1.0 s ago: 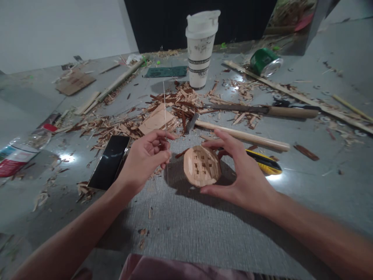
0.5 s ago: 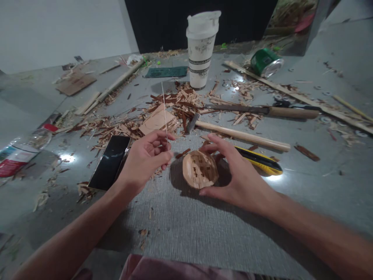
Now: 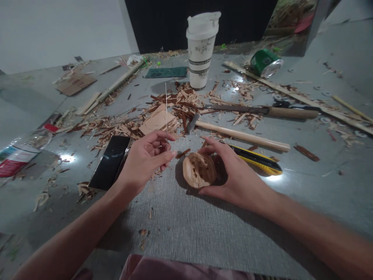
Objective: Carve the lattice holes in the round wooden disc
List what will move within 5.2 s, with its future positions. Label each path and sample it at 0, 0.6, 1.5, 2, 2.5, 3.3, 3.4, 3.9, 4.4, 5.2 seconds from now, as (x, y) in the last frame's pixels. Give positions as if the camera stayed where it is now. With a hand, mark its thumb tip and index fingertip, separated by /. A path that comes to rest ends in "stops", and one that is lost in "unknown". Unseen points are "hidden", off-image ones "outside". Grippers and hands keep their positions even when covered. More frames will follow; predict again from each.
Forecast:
thin wooden stick: (166, 123) (167, 120) (163, 118) (161, 118) (161, 118) hidden hidden hidden (154, 132) (157, 146)
left hand: (179, 153)/(175, 141) (179, 152)/(175, 142) (180, 154)/(171, 145) (181, 153)/(169, 146) (178, 153)/(168, 146) (172, 147)/(171, 140) (171, 147)/(171, 139) (172, 146)/(170, 137) (183, 156)/(178, 148) (191, 167)/(188, 154)
right hand: (198, 189)/(201, 139) (199, 189)/(201, 141) (199, 189)/(200, 141) (199, 189)/(199, 141) (199, 189)/(199, 141) (199, 188)/(200, 141) (199, 189)/(200, 141) (199, 189)/(199, 143) (198, 202)/(194, 167) (202, 195)/(194, 185)

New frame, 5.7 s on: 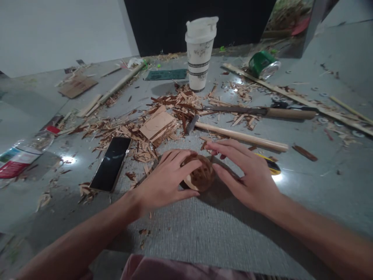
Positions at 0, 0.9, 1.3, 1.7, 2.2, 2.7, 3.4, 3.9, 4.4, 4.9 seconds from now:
round wooden disc with holes: (199, 173) (182, 153) stops
rectangular wood block with drawn circle: (158, 126) (158, 126) (159, 125) (145, 116) (192, 155) (206, 155) (189, 165) (169, 181) (172, 171) (176, 173)
yellow and black utility knife: (267, 163) (267, 163) (267, 163) (267, 163) (267, 163) (267, 163) (267, 163) (232, 148) (232, 144) (220, 165)
left hand: (200, 195)/(204, 166) (162, 141)/(162, 127) (163, 141)/(155, 119) (156, 133)/(139, 104) (181, 178)/(187, 135) (185, 179)/(159, 121) (191, 165)/(183, 143) (175, 154)/(175, 142) (177, 148)/(177, 140) (183, 150)/(182, 142)
right hand: (218, 163)/(205, 147) (213, 164)/(206, 142) (207, 171)/(199, 155) (208, 168)/(201, 152) (214, 162)/(213, 136) (211, 169)/(218, 135) (207, 171)/(212, 195) (231, 150)/(234, 147) (227, 148)/(229, 141) (209, 174)/(214, 163)

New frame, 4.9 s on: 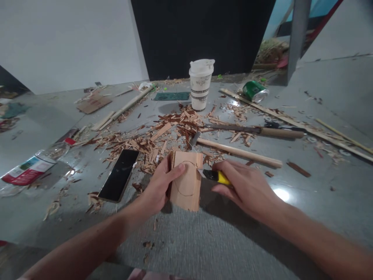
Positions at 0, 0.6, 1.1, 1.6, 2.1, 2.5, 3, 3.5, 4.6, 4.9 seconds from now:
rectangular wood block with drawn circle: (186, 180) (187, 187) (187, 188) (185, 188) (185, 190) (186, 189) (177, 171) (186, 185) (177, 168) (180, 176)
yellow and black utility knife: (220, 177) (222, 180) (239, 151) (217, 194) (236, 156) (219, 187) (211, 194) (220, 167) (214, 189) (209, 201)
left hand: (188, 163)/(187, 156) (190, 168)/(190, 157) (190, 171)/(188, 159) (185, 162)/(188, 158) (183, 164)/(185, 164) (185, 162)/(190, 162) (172, 148)/(178, 151) (187, 161)/(188, 160) (171, 147)/(175, 148) (176, 153)/(177, 155)
right hand: (211, 186)/(215, 176) (213, 188)/(220, 183) (236, 152)/(235, 154) (212, 205)/(212, 194) (232, 159)/(228, 160) (212, 191)/(216, 185) (206, 206)/(207, 194) (212, 170)/(217, 168) (212, 196)/(211, 189) (207, 214)/(206, 200)

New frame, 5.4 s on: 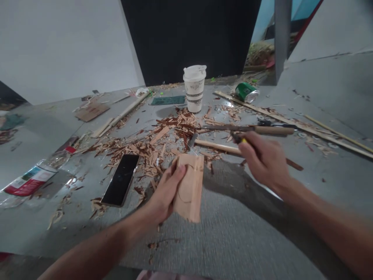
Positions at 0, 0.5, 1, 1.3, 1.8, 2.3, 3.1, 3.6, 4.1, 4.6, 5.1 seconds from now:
rectangular wood block with drawn circle: (189, 187) (200, 210) (183, 181) (187, 181) (195, 187) (195, 159) (191, 162) (192, 166) (189, 163) stops
yellow and black utility knife: (241, 140) (220, 158) (218, 179) (235, 147) (225, 164) (231, 164) (210, 180) (210, 173) (208, 162) (210, 156) (209, 153)
left hand: (187, 163)/(188, 163) (209, 193)/(203, 180) (183, 159)/(182, 156) (187, 162)/(183, 157) (199, 178)/(194, 171) (198, 178)/(196, 168) (182, 177)/(195, 150) (192, 176)/(199, 155) (191, 171)/(193, 158) (188, 170)/(193, 154) (188, 168)/(192, 152)
right hand: (240, 141)/(236, 146) (219, 161)/(220, 160) (215, 188)/(215, 182) (231, 151)/(229, 150) (208, 171)/(206, 167) (216, 160)/(217, 164) (209, 184)/(205, 181) (212, 178)/(212, 172) (209, 167)/(210, 161) (210, 161)/(213, 157) (211, 157)/(214, 156)

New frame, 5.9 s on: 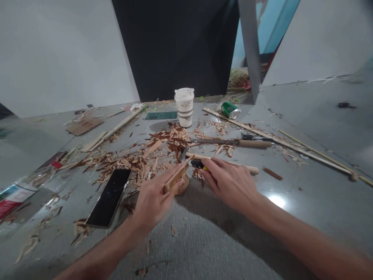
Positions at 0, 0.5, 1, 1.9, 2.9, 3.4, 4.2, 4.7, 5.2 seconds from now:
rectangular wood block with drawn circle: (177, 175) (177, 174) (163, 178) (176, 179) (175, 181) (172, 177) (161, 203) (181, 201) (174, 186)
yellow and black utility knife: (200, 165) (201, 163) (242, 141) (202, 175) (202, 171) (199, 165) (208, 177) (208, 182) (215, 169)
left hand: (178, 182)/(184, 164) (177, 182)/(182, 164) (165, 180)/(168, 164) (175, 185)/(183, 168) (176, 187)/(180, 173) (176, 181)/(179, 170) (143, 196)/(162, 200) (177, 207)/(188, 193) (167, 189)/(171, 176)
right hand: (201, 169)/(203, 166) (202, 166)/(205, 165) (235, 140)/(240, 150) (205, 180)/(201, 179) (204, 174)/(202, 169) (201, 169)/(204, 167) (208, 180)/(205, 173) (209, 183)/(205, 176) (214, 173)/(206, 167)

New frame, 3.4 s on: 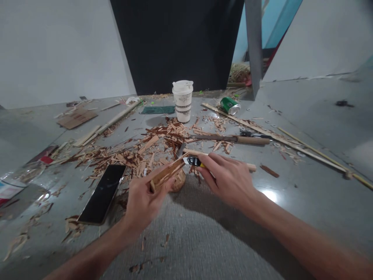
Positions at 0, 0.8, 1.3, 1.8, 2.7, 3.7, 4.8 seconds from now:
rectangular wood block with drawn circle: (168, 174) (155, 202) (177, 200) (170, 184) (183, 187) (176, 198) (177, 198)
yellow and black utility knife: (197, 162) (205, 175) (206, 179) (213, 167) (221, 176) (210, 181) (200, 176)
left hand: (172, 179)/(176, 167) (136, 195)/(157, 198) (172, 207)/(184, 191) (163, 187)/(167, 174) (183, 204)/(180, 162) (179, 178)/(176, 175) (180, 177)/(180, 185)
right hand: (199, 167)/(201, 164) (205, 178)/(203, 170) (207, 180)/(203, 174) (212, 171)/(204, 164) (202, 174)/(201, 169) (204, 189)/(207, 184) (193, 186)/(203, 176)

